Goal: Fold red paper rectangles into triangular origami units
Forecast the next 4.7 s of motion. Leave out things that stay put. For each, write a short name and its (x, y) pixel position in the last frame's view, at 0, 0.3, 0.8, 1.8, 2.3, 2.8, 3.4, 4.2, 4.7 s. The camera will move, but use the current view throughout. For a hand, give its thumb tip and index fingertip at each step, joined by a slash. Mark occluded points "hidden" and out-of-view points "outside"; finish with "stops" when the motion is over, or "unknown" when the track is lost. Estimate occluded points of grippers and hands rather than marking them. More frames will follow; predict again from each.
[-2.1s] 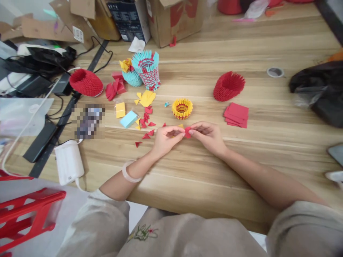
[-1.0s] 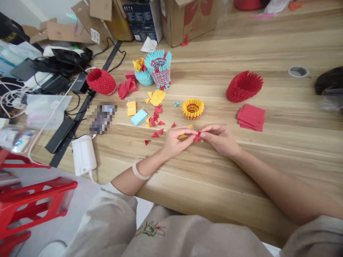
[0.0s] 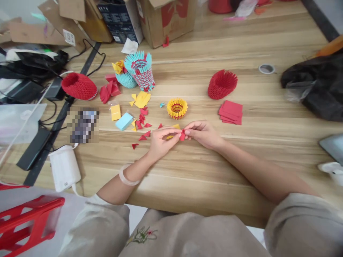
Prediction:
left hand: (181, 135)/(183, 133) (182, 135)/(184, 133) (182, 136)/(185, 135) (90, 119)/(77, 115) (95, 121)/(84, 116) (95, 112)/(88, 108) (186, 137)/(183, 132) (183, 134)/(180, 129) (182, 134)/(179, 129)

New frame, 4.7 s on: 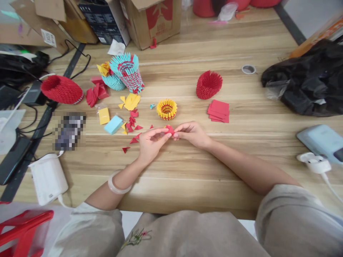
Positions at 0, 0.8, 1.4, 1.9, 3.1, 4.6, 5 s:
left hand: (172, 135)/(169, 130) (172, 136)/(170, 132) (172, 137)/(171, 137) (172, 135)/(172, 133) (172, 135)/(171, 132) (172, 137)/(173, 133) (174, 139)/(176, 136)

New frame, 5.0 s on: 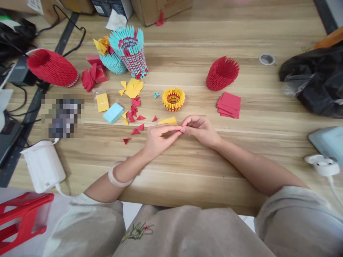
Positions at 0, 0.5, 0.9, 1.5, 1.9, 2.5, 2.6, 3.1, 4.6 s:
left hand: (181, 133)/(183, 129) (178, 126)/(175, 120) (179, 130)/(177, 128) (178, 132)/(179, 129) (179, 127)/(180, 123) (181, 130)/(180, 124) (180, 130)/(180, 123) (181, 130)/(180, 126) (179, 129)/(179, 128)

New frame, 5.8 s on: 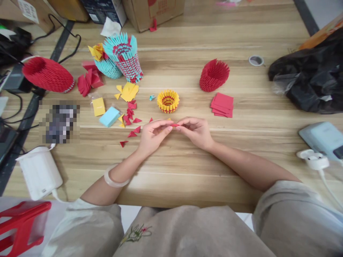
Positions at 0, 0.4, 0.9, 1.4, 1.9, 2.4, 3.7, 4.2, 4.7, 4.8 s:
red folded paper piece: (174, 125) (174, 127) (174, 126) (151, 119) (151, 117) (153, 118) (143, 116) stops
red paper rectangle: (223, 103) (223, 103) (223, 103) (224, 100) (222, 104) (208, 126) (183, 138) stops
left hand: (174, 129)/(174, 124) (173, 131)/(174, 129) (173, 130)/(173, 128) (151, 114)/(151, 113) (151, 115)/(152, 113) (155, 119)/(158, 116) (184, 143)/(183, 134) (182, 137)/(180, 132) (182, 138)/(182, 133) (182, 139)/(183, 134)
right hand: (176, 129)/(176, 127) (176, 131)/(177, 129) (175, 130)/(173, 130) (226, 101)/(220, 98) (223, 100)/(222, 101) (208, 114)/(198, 117) (183, 137)/(185, 134) (183, 136)/(182, 134) (186, 132)/(185, 136) (188, 131)/(187, 136)

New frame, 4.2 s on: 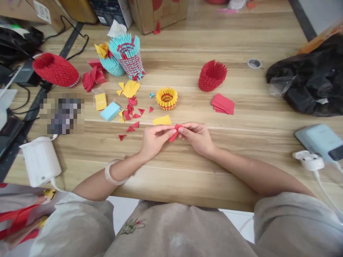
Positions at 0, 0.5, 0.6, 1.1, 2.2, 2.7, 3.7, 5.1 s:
left hand: (177, 132)/(176, 127) (177, 133)/(178, 128) (178, 134)/(179, 129) (176, 131)/(175, 128) (171, 131)/(171, 129) (175, 136)/(174, 130) (174, 134)/(169, 131) (175, 134)/(176, 134)
right hand: (179, 130)/(178, 129) (182, 127)/(181, 131) (183, 125)/(183, 131) (177, 131)/(177, 134) (177, 137)/(175, 136) (177, 134)/(176, 131) (178, 132)/(180, 133) (182, 133)/(180, 132)

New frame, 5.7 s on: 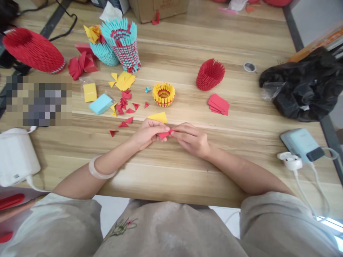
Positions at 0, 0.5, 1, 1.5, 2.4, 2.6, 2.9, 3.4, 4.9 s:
red paper rectangle: (165, 134) (169, 133) (172, 140) (169, 126) (173, 126) (173, 126) (174, 127) (171, 127) (172, 131)
left hand: (172, 130)/(170, 132) (171, 130)/(170, 133) (171, 140)/(170, 142) (170, 127)/(166, 127) (174, 131)/(175, 126) (173, 131)/(175, 126) (173, 132)/(175, 127) (167, 130)/(160, 130) (171, 131)/(172, 131)
right hand: (176, 138)/(169, 137) (177, 129)/(173, 131) (172, 133)/(172, 134) (175, 137)/(168, 137) (175, 126)/(179, 128) (176, 126)/(179, 128) (176, 126)/(179, 129) (179, 123)/(173, 127) (174, 130)/(174, 128)

